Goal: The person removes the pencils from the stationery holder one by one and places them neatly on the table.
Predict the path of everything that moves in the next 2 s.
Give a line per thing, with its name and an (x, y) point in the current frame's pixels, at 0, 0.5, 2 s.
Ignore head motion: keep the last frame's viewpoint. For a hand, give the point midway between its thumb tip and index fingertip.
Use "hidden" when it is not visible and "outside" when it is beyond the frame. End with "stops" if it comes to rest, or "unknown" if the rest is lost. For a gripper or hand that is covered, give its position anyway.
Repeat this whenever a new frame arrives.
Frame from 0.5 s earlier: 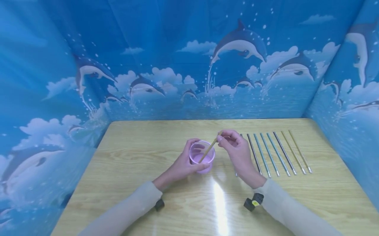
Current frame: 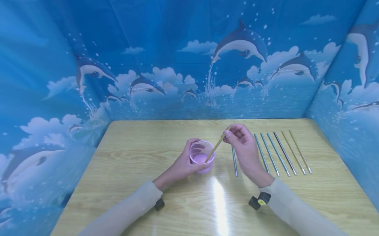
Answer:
gold pencil: (216, 146) (229, 138) (306, 146)
right hand: (226, 131) (242, 124) (296, 123)

